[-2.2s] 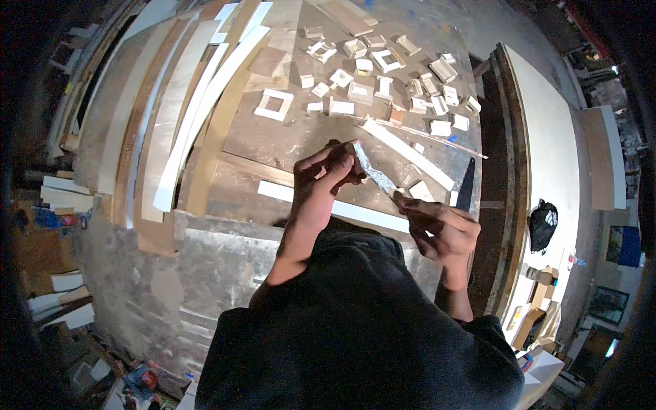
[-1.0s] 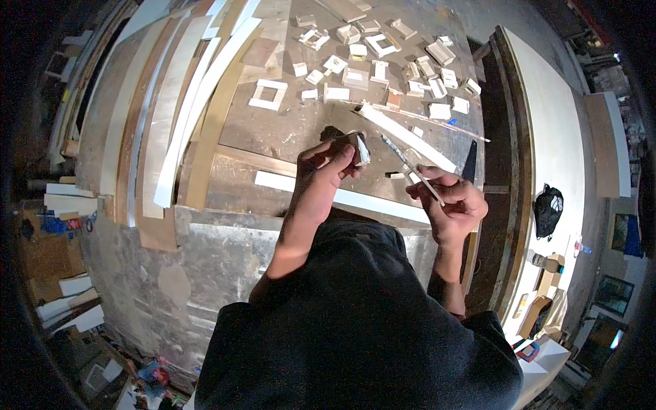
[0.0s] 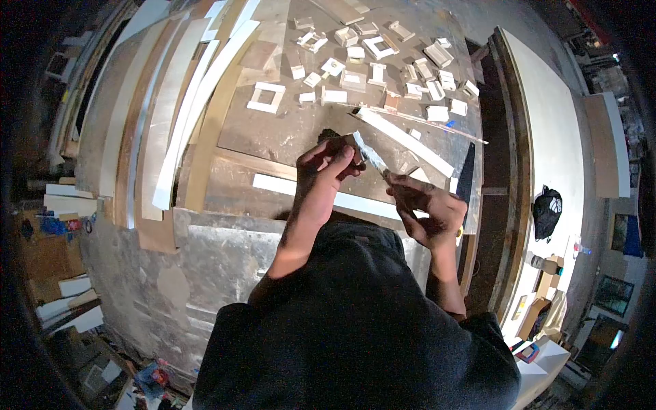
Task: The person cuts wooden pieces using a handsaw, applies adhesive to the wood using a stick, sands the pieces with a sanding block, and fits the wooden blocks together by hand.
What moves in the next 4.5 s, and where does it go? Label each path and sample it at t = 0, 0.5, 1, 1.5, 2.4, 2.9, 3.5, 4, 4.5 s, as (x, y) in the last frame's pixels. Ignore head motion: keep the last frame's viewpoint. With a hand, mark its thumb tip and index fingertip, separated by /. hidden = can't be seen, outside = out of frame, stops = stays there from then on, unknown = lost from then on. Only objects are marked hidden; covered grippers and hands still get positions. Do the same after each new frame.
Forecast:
glue-coated applicator stick: (383, 170) (393, 159) (400, 172) (388, 163) (357, 136) (353, 138) hidden hidden (349, 136)
small white-edged wooden block: (355, 150) (358, 149) (349, 139) (347, 135) (297, 157) (301, 152) (299, 148) (315, 147) (342, 155)
left hand: (350, 149)/(353, 144) (353, 149)/(359, 144) (342, 138)/(349, 133) (341, 136)/(348, 125) (290, 160)/(290, 150) (296, 158)/(294, 149) (294, 154)/(292, 145) (309, 151)/(314, 146) (334, 159)/(345, 148)
right hand: (402, 197)/(402, 194) (406, 186)/(411, 171) (414, 187)/(422, 190) (408, 180)/(407, 171) (367, 139)/(374, 145) (360, 129)/(363, 134) (351, 127)/(359, 134) (354, 140)/(356, 131) (344, 170)/(340, 141)

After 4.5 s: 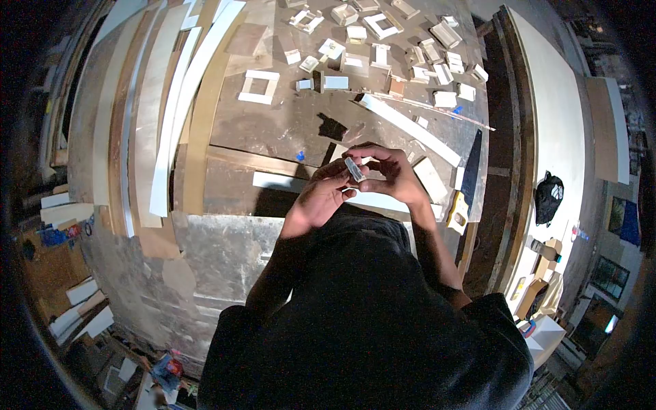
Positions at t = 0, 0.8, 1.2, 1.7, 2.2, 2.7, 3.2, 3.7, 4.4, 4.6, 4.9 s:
small white-edged wooden block: (354, 169) (381, 178) (391, 179) (395, 171) (394, 169) (398, 177) (393, 181) stops
larger rectangular wooden block: (335, 154) (335, 154) (339, 153) (332, 162) (345, 166) (351, 154) (372, 161) (373, 159) (376, 152) stops
left hand: (344, 173)/(355, 158) (352, 181)/(350, 178) (346, 164)/(335, 152) (334, 162)/(335, 152) (357, 181)/(347, 140) (356, 169)/(345, 128) (379, 188)/(372, 139) (379, 185)/(374, 146) (377, 183)/(376, 153) stops
right hand: (358, 189)/(352, 155) (383, 198)/(380, 174) (392, 195)/(392, 173) (395, 187)/(396, 164) (388, 188)/(390, 155) (401, 196)/(405, 166) (402, 200)/(399, 176) (396, 203)/(400, 175) (400, 196)/(399, 174) stops

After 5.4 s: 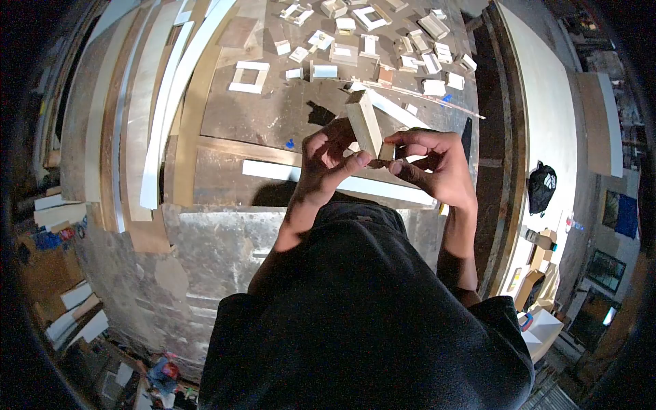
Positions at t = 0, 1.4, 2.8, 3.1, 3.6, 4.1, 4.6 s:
small white-edged wooden block: (386, 153) (391, 160) (364, 142) (362, 141) (353, 138) stops
larger rectangular wooden block: (364, 124) (356, 154) (331, 121) (329, 121) (321, 118) stops
left hand: (368, 157)/(363, 123) (368, 182)/(358, 133) (328, 144)/(338, 119) (325, 142)/(335, 119) (316, 139)/(330, 117) stops
right hand: (392, 167)/(388, 142) (393, 187)/(394, 144) (371, 152)/(370, 129) (377, 144)/(367, 130) (379, 141)/(357, 127) stops

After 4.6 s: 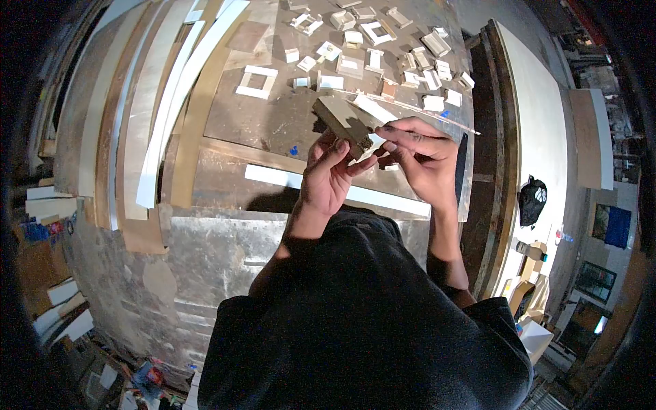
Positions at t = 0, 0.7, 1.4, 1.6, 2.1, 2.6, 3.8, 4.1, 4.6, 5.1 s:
small white-edged wooden block: (374, 141) (392, 147) (414, 170) (410, 168) (406, 170) (410, 172) (408, 176) (407, 176) (404, 175) (408, 171)
larger rectangular wooden block: (342, 122) (350, 136) (373, 178) (370, 172) (365, 170) (367, 171) (368, 174) (365, 175) (362, 175) (368, 172)
left hand: (339, 142)/(349, 122) (364, 160)/(347, 124) (393, 190)/(378, 153) (390, 193)/(375, 144) (384, 178)/(370, 147) (388, 181)/(373, 149) (388, 180)/(375, 154) (386, 182)/(373, 156) (382, 181)/(369, 155) (389, 175)/(376, 153)
right hand: (395, 145)/(380, 130) (401, 159)/(401, 131) (422, 172)/(404, 163) (414, 173)/(406, 159) (408, 179)/(413, 150) (410, 177)/(412, 156) (399, 198)/(405, 157) (399, 197)/(403, 159) (398, 199)/(400, 157) (404, 191)/(405, 153)

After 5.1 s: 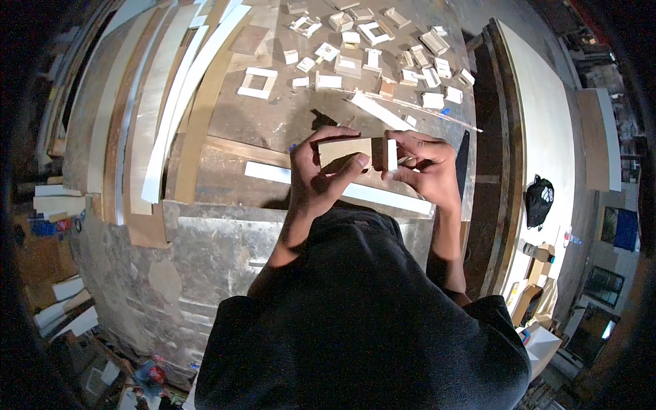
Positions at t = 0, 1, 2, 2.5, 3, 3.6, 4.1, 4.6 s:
small white-edged wooden block: (391, 155) (387, 130) (353, 130) (298, 117) (299, 104) (359, 90) (415, 92) (482, 125)
larger rectangular wooden block: (346, 154) (360, 154) (364, 161) (315, 144) (313, 130) (370, 120) (420, 127) (485, 164)
thin wooden sliver: hidden hidden hidden hidden (395, 162) (399, 166) (452, 113) (494, 142)
left hand: (367, 156)/(355, 137) (326, 138)/(345, 132) (350, 156)/(349, 133) (296, 142)/(282, 117) (292, 124)/(290, 108) (355, 111)/(341, 85) (411, 113)/(403, 88) (479, 158)/(470, 131)
right hand: (388, 176)/(386, 136) (377, 148)/(366, 148) (430, 125)/(410, 141) (388, 159)/(388, 153) (397, 164)/(400, 158) (404, 156)/(406, 155) (463, 124)/(470, 119) (500, 158)/(506, 144)

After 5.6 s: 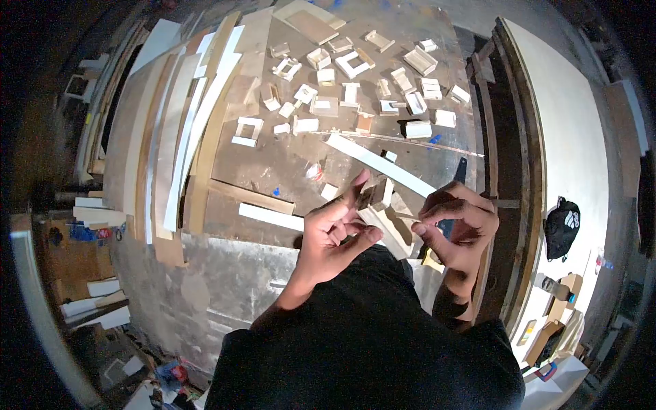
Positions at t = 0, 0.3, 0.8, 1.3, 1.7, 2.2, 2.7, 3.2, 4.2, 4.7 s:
small white-edged wooden block: (381, 193) (375, 188) (353, 180) (342, 183) (353, 192) (388, 224) (390, 232) (393, 230) (397, 225) (391, 227)
larger rectangular wooden block: (390, 228) (384, 224) (372, 212) (368, 208) (379, 220) (396, 264) (398, 272) (394, 271) (397, 263) (394, 263)
thin wooden sliver: (406, 216) (392, 208) (378, 205) (396, 207) (418, 208) (409, 233) (410, 254) (403, 251) (410, 239) (404, 249)
left hand: (378, 234)/(364, 176) (377, 226)/(355, 166) (361, 216)/(342, 182) (362, 217)/(348, 191) (366, 224)/(357, 197) (382, 266)/(359, 198) (382, 272)/(374, 225) (377, 266)/(379, 219) (383, 262)/(375, 219) (380, 261)/(370, 221)
right hand: (414, 226)/(425, 218) (397, 218)/(408, 211) (388, 210)/(392, 202) (407, 212)/(414, 205) (425, 216)/(433, 210) (421, 242)/(425, 235) (424, 262)/(429, 254) (423, 256)/(424, 251) (423, 247)/(426, 241) (416, 253)/(419, 248)

